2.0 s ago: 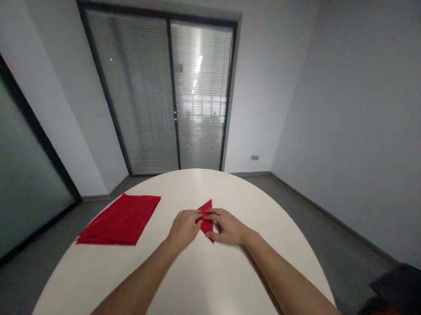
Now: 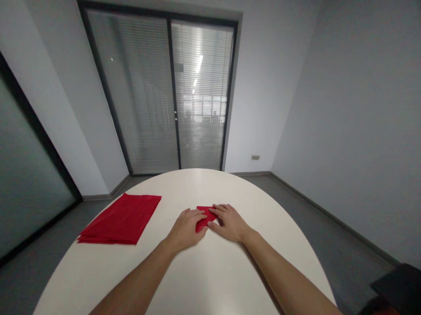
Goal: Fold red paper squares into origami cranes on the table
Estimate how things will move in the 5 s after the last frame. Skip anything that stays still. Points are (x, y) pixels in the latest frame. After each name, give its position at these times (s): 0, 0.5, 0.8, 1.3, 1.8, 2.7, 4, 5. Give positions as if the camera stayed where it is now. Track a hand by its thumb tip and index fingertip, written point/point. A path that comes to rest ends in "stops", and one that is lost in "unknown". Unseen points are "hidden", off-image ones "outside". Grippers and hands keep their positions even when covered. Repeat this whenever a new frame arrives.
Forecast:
left hand: (205, 226)/(210, 218) (200, 219)/(205, 216) (198, 218)/(204, 215) (201, 220)/(205, 216) (198, 218)/(204, 216) (198, 217)/(204, 215) (195, 211)/(201, 206) (192, 211)/(197, 204)
right hand: (208, 224)/(209, 209) (212, 218)/(209, 212) (215, 217)/(209, 212) (215, 217)/(211, 211) (213, 217)/(212, 213) (211, 216)/(212, 215) (213, 212)/(212, 204) (215, 214)/(212, 192)

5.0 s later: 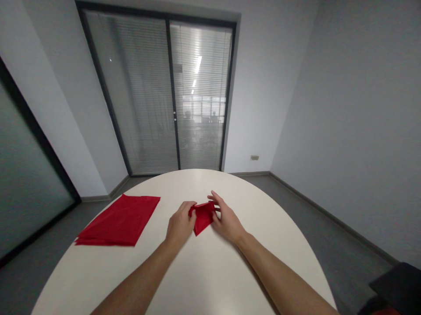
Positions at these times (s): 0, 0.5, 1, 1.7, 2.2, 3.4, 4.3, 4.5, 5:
left hand: (192, 211)/(197, 204) (189, 212)/(197, 211) (202, 228)/(210, 217) (206, 230)/(211, 214) (201, 225)/(204, 211) (202, 225)/(210, 215) (201, 223)/(204, 211) (200, 223)/(206, 212) (197, 223)/(206, 216)
right hand: (215, 214)/(211, 192) (214, 222)/(201, 218) (213, 217)/(204, 207) (210, 224)/(207, 208) (204, 227)/(208, 208) (205, 231)/(207, 209) (205, 234)/(203, 212) stops

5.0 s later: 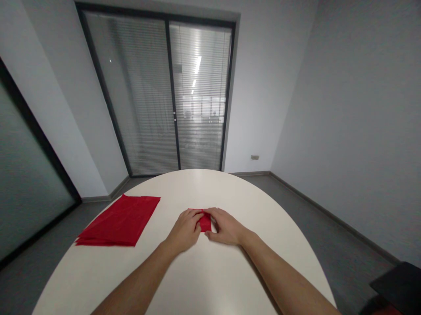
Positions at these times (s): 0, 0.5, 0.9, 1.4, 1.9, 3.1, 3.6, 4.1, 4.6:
right hand: (208, 234)/(201, 212) (210, 228)/(208, 218) (210, 219)/(209, 221) (214, 216)/(208, 209) (210, 220)/(207, 220) (209, 225)/(206, 212) (209, 225)/(204, 215) (210, 223)/(206, 211) (207, 227)/(207, 227)

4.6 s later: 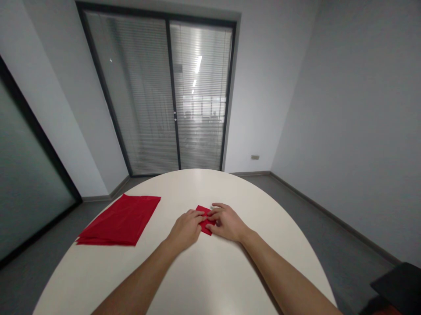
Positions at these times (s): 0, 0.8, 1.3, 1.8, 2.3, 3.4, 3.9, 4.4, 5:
left hand: (198, 224)/(208, 219) (202, 224)/(204, 213) (202, 224)/(203, 217) (200, 218)/(202, 219) (197, 218)/(200, 215) (190, 214)/(195, 212) (201, 223)/(206, 212) stops
right hand: (207, 226)/(208, 226) (210, 222)/(207, 215) (211, 217)/(209, 217) (212, 215)/(212, 219) (213, 218)/(211, 218) (208, 229)/(201, 219) (208, 230)/(201, 215) (216, 224)/(219, 230) (212, 224)/(212, 230)

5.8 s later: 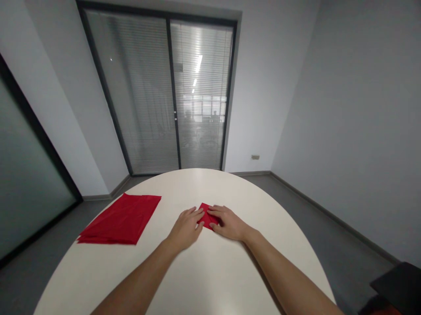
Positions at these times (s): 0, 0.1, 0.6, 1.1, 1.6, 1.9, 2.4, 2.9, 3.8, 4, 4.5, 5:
folded red origami paper: (207, 217) (207, 217) (208, 220) (207, 220) (207, 219) (207, 219) (207, 220) (209, 220) (209, 222) (210, 223) (208, 225) (206, 227)
left hand: (202, 222)/(206, 213) (202, 222)/(206, 212) (204, 228)/(208, 213) (209, 230)/(208, 214) (209, 228)/(207, 209) (207, 226)/(206, 209) (202, 217)/(202, 214) (202, 218)/(200, 215) (201, 213)/(199, 217) (202, 212)/(202, 216) (198, 214)/(200, 212) (196, 216)/(198, 208)
right hand: (211, 226)/(205, 211) (211, 227)/(206, 215) (213, 232)/(206, 216) (212, 226)/(204, 214) (209, 223)/(207, 203) (214, 222)/(207, 203) (217, 217)/(211, 217) (218, 210)/(215, 210) (215, 211)/(215, 210) (214, 211)/(215, 210) (211, 214)/(209, 211) (206, 226)/(204, 218)

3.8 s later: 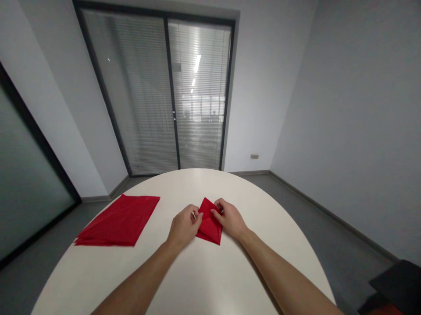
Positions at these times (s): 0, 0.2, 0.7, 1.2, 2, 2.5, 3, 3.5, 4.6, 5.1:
folded red origami paper: (209, 222) (209, 223) (207, 225) (205, 227) (204, 222) (204, 220) (202, 218) (202, 217) (201, 211) (203, 212)
left hand: (199, 213)/(198, 217) (201, 212)/(201, 216) (197, 214)/(199, 212) (195, 216)/(197, 208) (198, 218)/(201, 209) (199, 219)/(202, 209) (197, 218)/(201, 209) (200, 218)/(204, 210) (199, 222)/(205, 212) (195, 213)/(199, 214)
right hand: (214, 210)/(215, 209) (213, 211)/(214, 210) (210, 214)/(209, 211) (205, 226)/(203, 218) (202, 233)/(198, 214) (202, 233)/(203, 209) (202, 235)/(199, 212) (204, 231)/(197, 216) (209, 213)/(207, 217) (207, 216)/(206, 213)

